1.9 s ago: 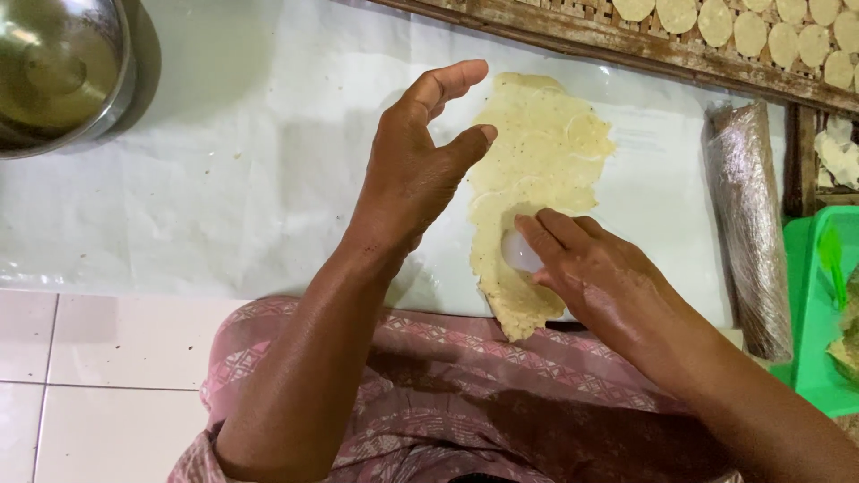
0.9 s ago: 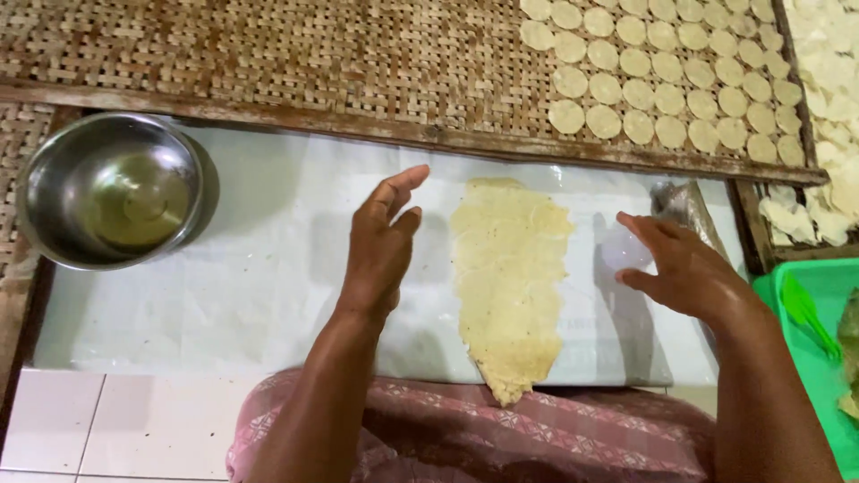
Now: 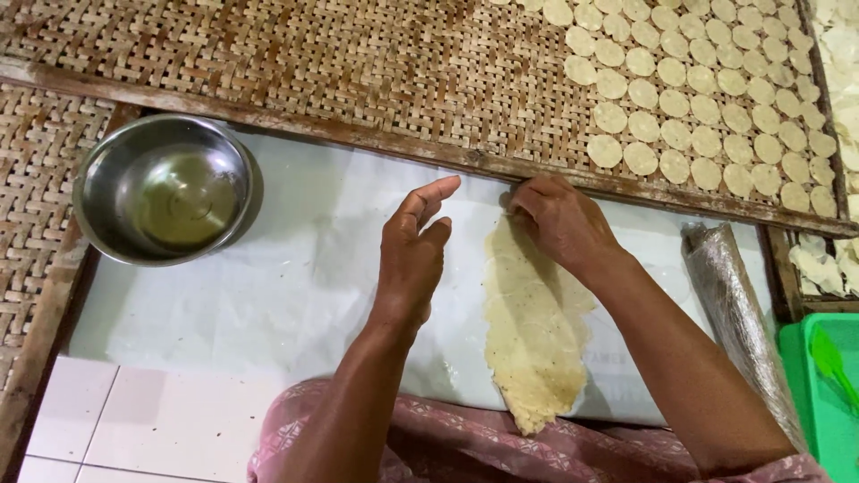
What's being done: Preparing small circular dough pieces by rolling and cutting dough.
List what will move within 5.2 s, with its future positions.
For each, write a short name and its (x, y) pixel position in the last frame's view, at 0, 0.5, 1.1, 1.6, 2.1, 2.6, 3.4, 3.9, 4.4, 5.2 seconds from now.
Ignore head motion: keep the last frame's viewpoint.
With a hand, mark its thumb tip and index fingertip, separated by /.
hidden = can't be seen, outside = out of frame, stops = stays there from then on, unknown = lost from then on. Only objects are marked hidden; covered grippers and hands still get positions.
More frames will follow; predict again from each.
clump of yellow dough scraps: (514, 212) (562, 183) (639, 220) (574, 217) (572, 224) (625, 246) (606, 256) (600, 264) (592, 264) (599, 294)
left hand: (445, 225)/(458, 179) (453, 224)/(460, 182) (461, 228)/(463, 187) (463, 234)/(462, 193) (466, 236)/(463, 193) (472, 233)/(468, 190) (474, 238)/(469, 195) stops
right hand: (517, 211)/(514, 201) (588, 178)/(582, 170) (666, 224)/(658, 215) (587, 223)/(579, 214) (584, 230)/(579, 226) (641, 251)/(633, 241) (624, 254)/(616, 255) (618, 272)/(619, 273) (606, 258)/(608, 261) (615, 295)/(609, 295)

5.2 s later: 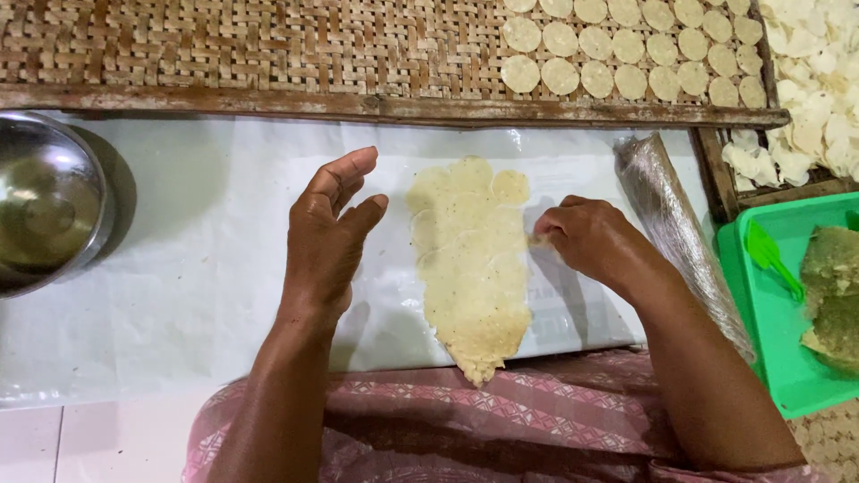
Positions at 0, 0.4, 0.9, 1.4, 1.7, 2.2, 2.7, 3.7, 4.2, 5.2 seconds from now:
clump of yellow dough scraps: (540, 240) (528, 256) (511, 237) (510, 206) (559, 193) (493, 343) (484, 345) (478, 341) (478, 341) (484, 336)
left hand: (383, 206)/(369, 154) (381, 205)/(370, 153) (383, 208)/(374, 157) (388, 212)/(379, 161) (391, 214)/(385, 168) (394, 215)/(389, 165) (390, 218)/(386, 164) stops
right hand: (555, 239)/(549, 239) (534, 254)/(535, 253) (527, 240)/(526, 231) (526, 203)/(514, 190) (611, 192)/(569, 175) (516, 350)/(516, 340) (506, 361)/(487, 326) (516, 352)/(490, 320) (563, 304)/(544, 268) (541, 326)/(515, 306)

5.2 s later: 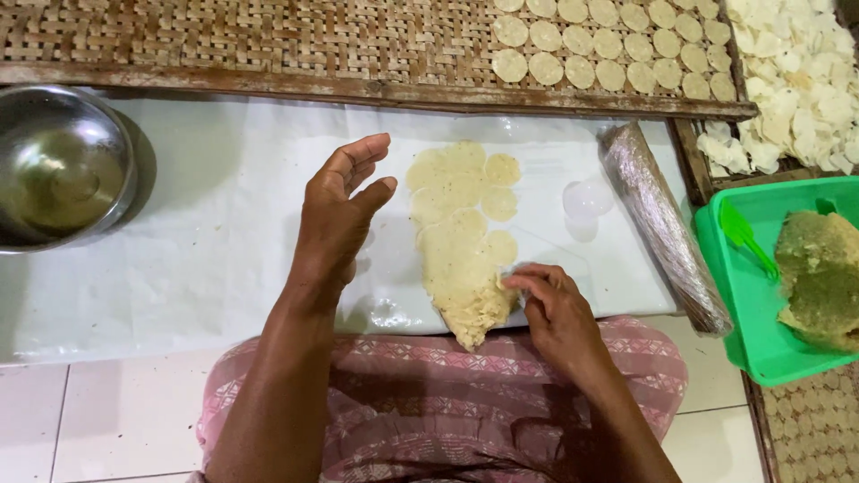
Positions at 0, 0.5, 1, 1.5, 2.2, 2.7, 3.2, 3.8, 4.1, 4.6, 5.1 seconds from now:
clump of yellow dough scraps: (478, 315) (476, 317) (476, 317) (465, 320) (361, 260) (351, 241) stops
left hand: (391, 188)/(384, 140) (392, 187)/(385, 139) (390, 187)/(383, 138) (389, 188)/(385, 140) (279, 132)/(248, 75) (300, 129)/(271, 78) (337, 141)/(326, 97) (341, 141)/(331, 99) stops
right hand: (531, 304)/(506, 286) (506, 307)/(508, 301) (511, 315)/(499, 294) (467, 343)/(470, 296) (370, 271)/(375, 203) (477, 143)/(447, 119) (479, 163)/(451, 148) (489, 158)/(475, 157) (464, 168)/(439, 161) (431, 182)/(412, 181) (427, 195)/(421, 185)

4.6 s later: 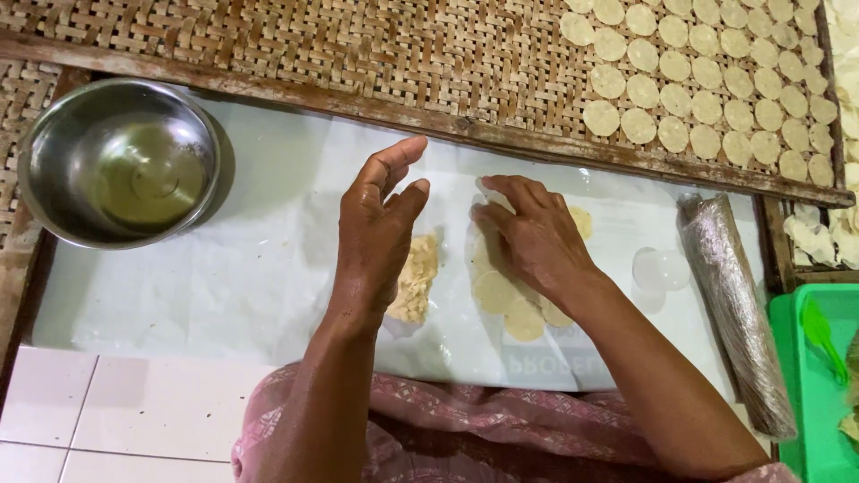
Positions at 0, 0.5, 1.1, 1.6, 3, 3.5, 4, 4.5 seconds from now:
right hand: (500, 224)/(480, 219) (494, 237)/(490, 225) (530, 208)/(519, 201) (439, 280)/(417, 276) (519, 232)/(489, 227) (507, 247)/(479, 244) (496, 270)/(480, 274) (459, 285)/(431, 282)

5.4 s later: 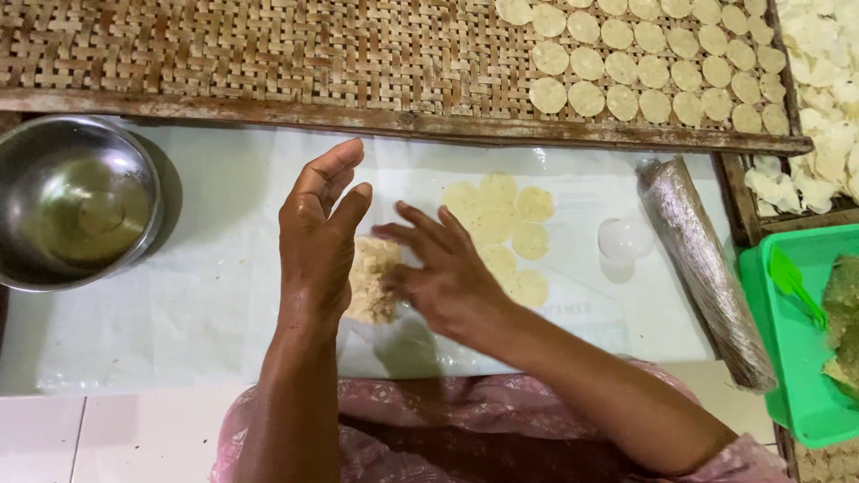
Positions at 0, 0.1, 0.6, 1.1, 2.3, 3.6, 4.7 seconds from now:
right hand: (382, 294)/(389, 287) (441, 266)/(400, 259) (560, 223)/(524, 200) (556, 226)/(511, 215) (547, 223)/(514, 216) (419, 288)/(415, 283) (517, 261)/(477, 257)

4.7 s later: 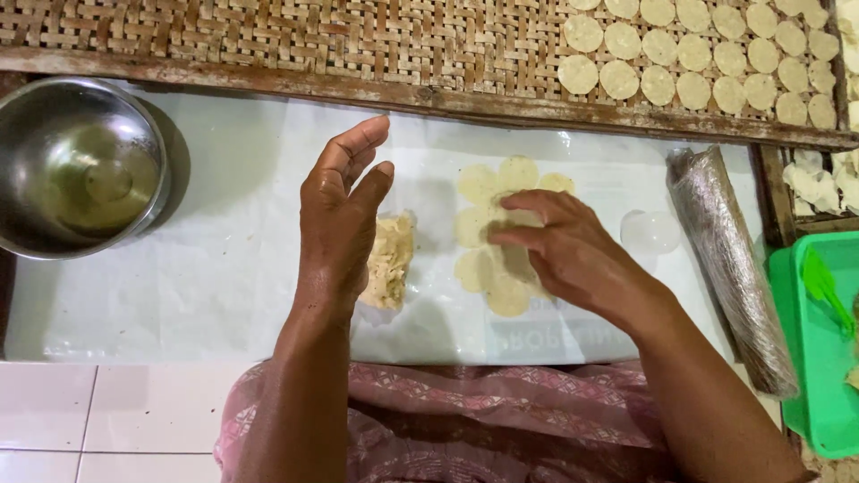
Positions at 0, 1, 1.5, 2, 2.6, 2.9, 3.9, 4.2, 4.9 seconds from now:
right hand: (536, 248)/(493, 241) (527, 250)/(490, 251) (515, 246)/(501, 224) (509, 228)/(517, 220) (498, 228)/(503, 217) (518, 228)/(518, 223) (541, 195)/(512, 186) (535, 174)/(530, 172) (515, 185)/(499, 183)

